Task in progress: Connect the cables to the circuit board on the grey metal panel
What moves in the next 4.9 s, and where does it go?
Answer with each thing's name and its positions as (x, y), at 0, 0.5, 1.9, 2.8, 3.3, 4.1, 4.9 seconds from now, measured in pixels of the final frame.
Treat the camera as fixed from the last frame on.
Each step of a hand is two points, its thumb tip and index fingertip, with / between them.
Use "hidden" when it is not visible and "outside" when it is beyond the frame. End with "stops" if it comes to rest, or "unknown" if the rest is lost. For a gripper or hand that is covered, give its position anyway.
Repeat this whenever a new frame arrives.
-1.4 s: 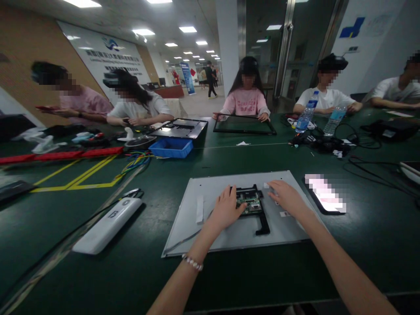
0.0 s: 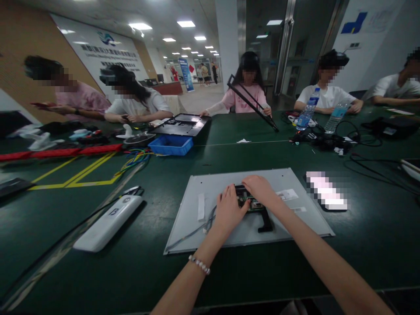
short white tape strip: hidden hidden (280, 188) (270, 191) (265, 203) stops
right hand: (245, 184)/(244, 186) (243, 185)/(242, 188) (288, 193)/(283, 188) (274, 191)/(274, 189) (269, 200)/(270, 199) stops

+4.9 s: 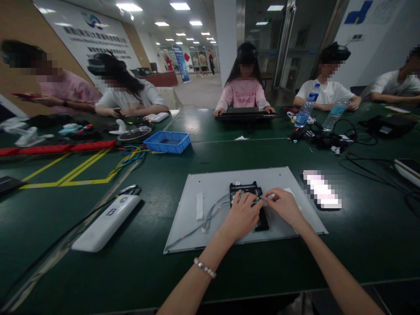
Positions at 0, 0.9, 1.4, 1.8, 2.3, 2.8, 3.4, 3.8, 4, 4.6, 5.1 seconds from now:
long white tape strip: (199, 206) (202, 209) (215, 217) (214, 216) (218, 220) (217, 219) (214, 215) (210, 208) (211, 209) (199, 192) (201, 194)
short white tape strip: (264, 200) (264, 202) (265, 206) (265, 206) (265, 206) (265, 206) (265, 206) (265, 206) (265, 202) (276, 194) (277, 193)
left hand: (259, 212)/(265, 203) (198, 196)/(203, 194) (208, 203)/(212, 201) (207, 215)/(212, 207) (215, 217)/(215, 206) (218, 220)/(215, 204) (217, 217)/(216, 208) (220, 226)/(224, 215) (213, 220)/(220, 217) (199, 203)/(206, 199) (237, 188)/(234, 176)
right hand: (267, 199)/(265, 199) (267, 198)/(265, 201) (234, 227)/(227, 208) (217, 259)/(213, 229) (217, 280)/(215, 236) (220, 281)/(217, 238) (264, 233)/(256, 227) (265, 226)/(258, 218) (269, 211)/(263, 199) (284, 195)/(279, 193) (285, 200)/(276, 190)

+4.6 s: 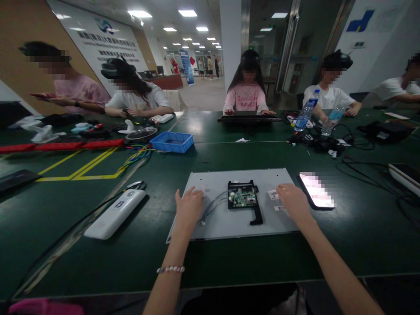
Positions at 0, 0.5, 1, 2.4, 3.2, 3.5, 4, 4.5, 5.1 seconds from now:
small white tape square: (236, 182) (236, 182) (236, 182) (236, 182) (236, 182) (265, 183) hidden hidden hidden
short white tape strip: (272, 192) (273, 191) (273, 191) hidden (277, 184) hidden hidden hidden hidden
left hand: (200, 198)/(207, 194) (236, 185)/(233, 174) (237, 188)/(232, 179) (235, 189)/(230, 177) (235, 189)/(230, 176) (235, 189)/(229, 177) (231, 186)/(228, 175) (209, 187)/(212, 178) (232, 190)/(228, 172)
right hand: (279, 193)/(275, 192) (280, 197)/(272, 188) (277, 194)/(275, 188) (274, 188)/(265, 183) (280, 185)/(278, 181) (268, 186)/(265, 182) (267, 185)/(264, 184) (265, 188)/(263, 179) (267, 187)/(264, 179)

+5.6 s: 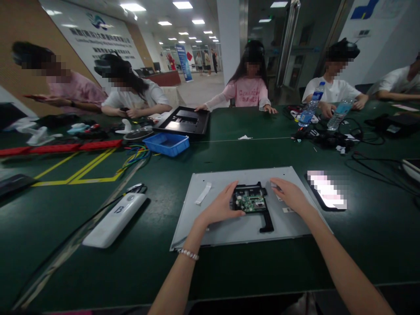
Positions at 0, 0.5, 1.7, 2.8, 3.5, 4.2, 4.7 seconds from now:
small white tape square: hidden (273, 181) hidden (254, 183) stops
short white tape strip: hidden hidden hidden (279, 193) (283, 191) (269, 202) (269, 199)
left hand: (243, 215)/(240, 181) (243, 215)/(240, 183) (244, 214)/(240, 182) (244, 215)/(239, 182) (244, 214)/(239, 182) (253, 203)/(261, 192) (264, 210)/(271, 204)
right hand: (275, 189)/(269, 180) (277, 185)/(272, 183) (256, 185)/(253, 188) (276, 183)/(269, 178) (288, 191)/(284, 189) (274, 200)/(269, 199) (273, 201)/(267, 198)

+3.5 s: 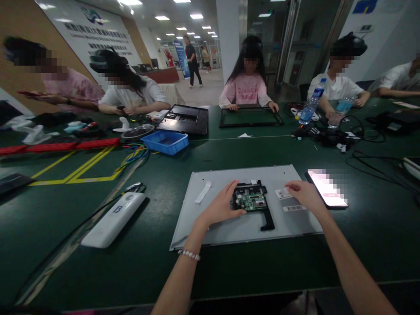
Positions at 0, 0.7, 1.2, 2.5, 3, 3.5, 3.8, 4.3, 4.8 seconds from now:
long white tape strip: (203, 192) (203, 192) (203, 192) (207, 194) (220, 213) (219, 212) (221, 215) (221, 218) (219, 212)
short white tape strip: (283, 190) (269, 200) stops
left hand: (244, 214)/(239, 181) (253, 203)/(261, 191) (264, 210)/(272, 203) (207, 185)/(208, 185) (216, 202)/(215, 194) (218, 219)/(220, 211) (219, 217)/(218, 206) (220, 217)/(218, 206) (219, 216)/(215, 202)
right hand: (289, 190)/(285, 188) (274, 199)/(270, 198) (273, 200)/(268, 197) (276, 192)/(271, 191) (244, 228)/(233, 215) (222, 264)/(220, 231) (226, 256)/(222, 232) (232, 247)/(224, 233) (228, 248)/(220, 232)

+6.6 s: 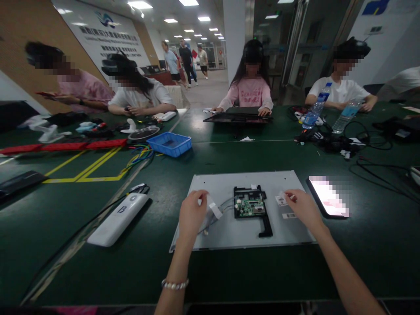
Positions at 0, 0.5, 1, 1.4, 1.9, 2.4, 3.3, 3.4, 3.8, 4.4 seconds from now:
long white tape strip: (214, 207) (204, 201) stops
small white tape square: (254, 186) (254, 186) (255, 185) (263, 186) (275, 187) (275, 187) (273, 187) (274, 186) hidden hidden
left hand: (205, 196)/(209, 195) (238, 187)/(238, 181) (254, 184)/(253, 187) (275, 189)/(275, 190) (246, 202)/(240, 179) (241, 224)/(241, 187) stops
right hand: (287, 196)/(284, 193) (287, 195)/(284, 189) (288, 195)/(284, 189) (288, 195)/(283, 189) (280, 198)/(276, 189) (259, 217)/(254, 190) (277, 189)/(274, 188) (277, 187)/(275, 189) (258, 186)/(255, 186) (245, 190)/(244, 192)

